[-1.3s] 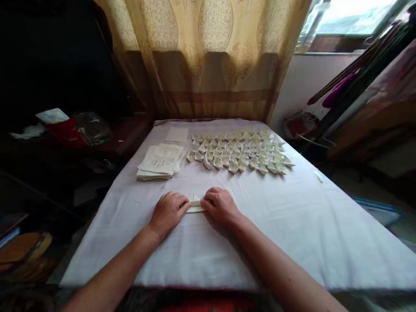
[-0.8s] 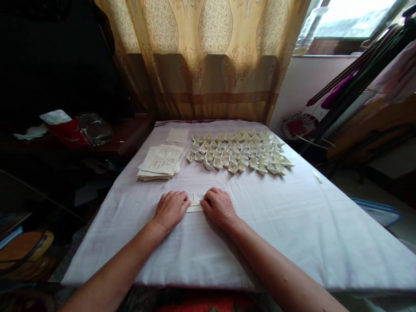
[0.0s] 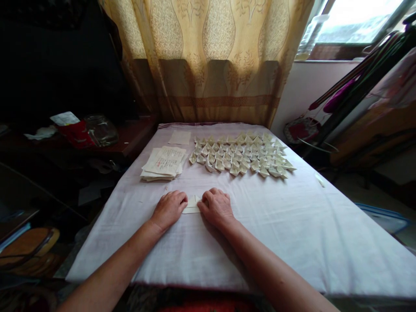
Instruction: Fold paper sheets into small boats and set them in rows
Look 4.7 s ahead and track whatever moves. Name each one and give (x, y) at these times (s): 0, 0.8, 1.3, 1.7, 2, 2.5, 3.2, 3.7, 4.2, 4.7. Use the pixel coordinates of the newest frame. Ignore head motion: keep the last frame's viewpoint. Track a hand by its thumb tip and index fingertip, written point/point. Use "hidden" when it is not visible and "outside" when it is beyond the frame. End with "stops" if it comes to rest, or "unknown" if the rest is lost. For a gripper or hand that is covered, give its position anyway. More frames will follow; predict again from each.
partly folded paper boat: (193, 205) (200, 204) (201, 197) (202, 190) (199, 197) (196, 207) stops
left hand: (186, 203)/(186, 205) (196, 204)/(200, 201) (199, 195)/(198, 196) (202, 190)/(199, 192) (193, 197)/(196, 196) (187, 214)/(188, 215) (188, 208)/(184, 211) stops
right hand: (200, 202)/(203, 202) (206, 201)/(205, 202) (205, 201)/(206, 187) (205, 198)/(203, 202) (207, 197)/(204, 199) (205, 210)/(202, 210) (208, 204)/(208, 208) (208, 203)/(211, 209) (208, 202)/(210, 208) (209, 204)/(206, 206)

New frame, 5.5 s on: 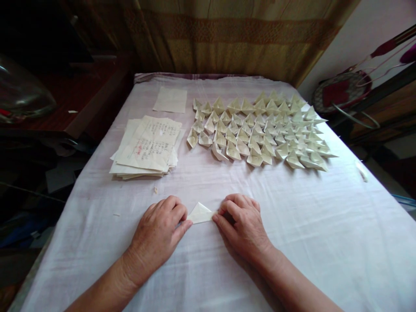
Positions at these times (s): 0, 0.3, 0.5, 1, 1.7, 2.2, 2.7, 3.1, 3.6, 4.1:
partly folded paper boat: (200, 214) (201, 214) (201, 214) (203, 213) (209, 209) (198, 206) (200, 207) stops
left hand: (188, 220)/(183, 221) (184, 220)/(184, 222) (188, 221)/(187, 218) (187, 219)/(192, 218) (204, 204)/(198, 209) (191, 200)/(188, 204) (192, 203)/(189, 207) (191, 200)/(190, 209) (192, 203)/(191, 210) (191, 205)/(192, 209)
right hand: (217, 213)/(221, 217) (221, 212)/(220, 215) (220, 212)/(221, 216) (218, 214)/(215, 216) (223, 208)/(219, 212) (209, 203)/(207, 211) stops

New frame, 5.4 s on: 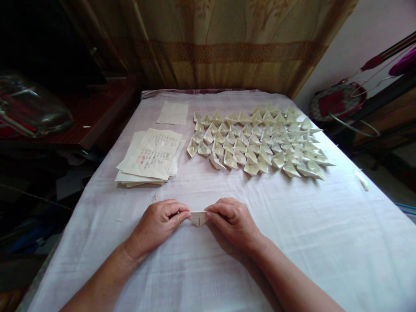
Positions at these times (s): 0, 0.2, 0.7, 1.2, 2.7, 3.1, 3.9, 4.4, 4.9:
left hand: (190, 214)/(191, 218) (185, 214)/(190, 214) (187, 221)/(192, 215) (191, 214)/(194, 211) (189, 215)/(192, 221) (199, 218)/(196, 228) (194, 225)/(200, 226) (194, 221)/(200, 220) (192, 213)/(189, 218)
right hand: (207, 213)/(205, 217) (208, 210)/(205, 216) (213, 207)/(211, 209) (202, 222)/(197, 213) (201, 219)/(196, 210) (199, 221)/(195, 221) (200, 218)/(199, 221) (204, 215)/(202, 209) (210, 214)/(206, 202)

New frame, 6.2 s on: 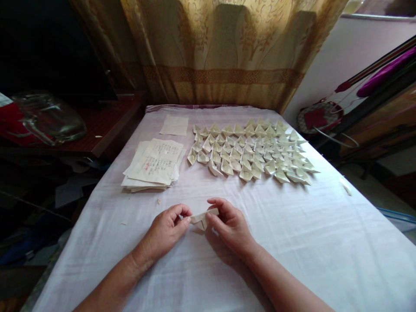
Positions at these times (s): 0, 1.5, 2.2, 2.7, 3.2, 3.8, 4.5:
partly folded paper boat: (202, 218) (204, 216) (200, 217) (203, 213) (202, 219) (201, 218) (196, 224)
left hand: (192, 219)/(191, 222) (194, 225)/(203, 212) (192, 228)/(206, 209) (192, 227)/(209, 209) (194, 229)/(207, 216) (195, 227)/(205, 212) (196, 217)/(199, 220)
right hand: (208, 214)/(207, 204) (211, 211)/(214, 210) (208, 212)/(209, 210) (209, 210)/(207, 209) (211, 210)/(212, 217) (211, 209)/(212, 203) (200, 216)/(203, 211)

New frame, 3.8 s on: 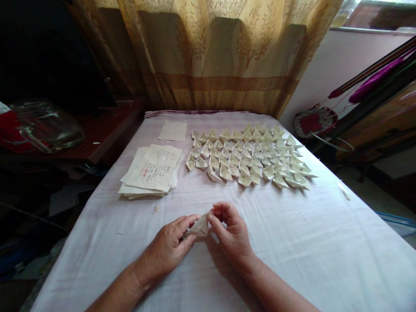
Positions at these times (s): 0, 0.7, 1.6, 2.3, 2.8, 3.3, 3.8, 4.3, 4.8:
partly folded paper boat: (200, 225) (195, 233) (192, 239) (194, 222) (200, 216) (195, 217) (195, 218) (195, 217) (198, 212)
left hand: (193, 235)/(204, 219) (195, 224)/(198, 227) (197, 226)/(195, 234) (191, 218)/(193, 217) (192, 218)/(193, 216) (183, 213)/(184, 214) (181, 214)/(182, 217) (180, 217)/(183, 220) (185, 219)/(188, 219)
right hand: (210, 216)/(212, 210) (199, 223)/(202, 218) (199, 226)/(200, 231) (205, 214)/(209, 221) (213, 205)/(215, 213) (209, 214)/(210, 214) (214, 217)/(205, 218) (214, 217)/(206, 221) (214, 215)/(204, 213)

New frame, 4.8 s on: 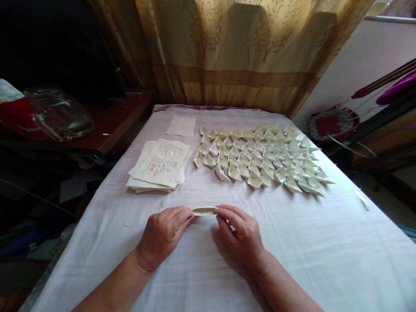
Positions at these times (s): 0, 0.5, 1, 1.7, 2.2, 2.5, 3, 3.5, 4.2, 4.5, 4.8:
partly folded paper boat: (205, 211) (201, 213) (197, 218) (199, 215) (204, 220) (201, 218) (201, 220) (202, 222) (202, 227) (202, 229) (199, 227)
left hand: (191, 218)/(194, 218) (191, 216)/(191, 205) (192, 215)/(194, 222) (199, 221)/(194, 219) (200, 226)/(200, 214) (198, 217)/(194, 219) (206, 223)/(201, 225) (207, 227)/(204, 229) (201, 217)/(198, 223) (202, 217)/(198, 227) (198, 213)/(197, 214)
right hand: (222, 217)/(211, 213) (215, 223)/(204, 216) (211, 227)/(199, 219) (213, 223)/(205, 211) (211, 217)/(205, 208) (210, 224)/(205, 206) (213, 221)/(203, 220) (213, 220)/(203, 225) (208, 220)/(205, 227) (209, 220)/(207, 231) (209, 219)/(206, 224)

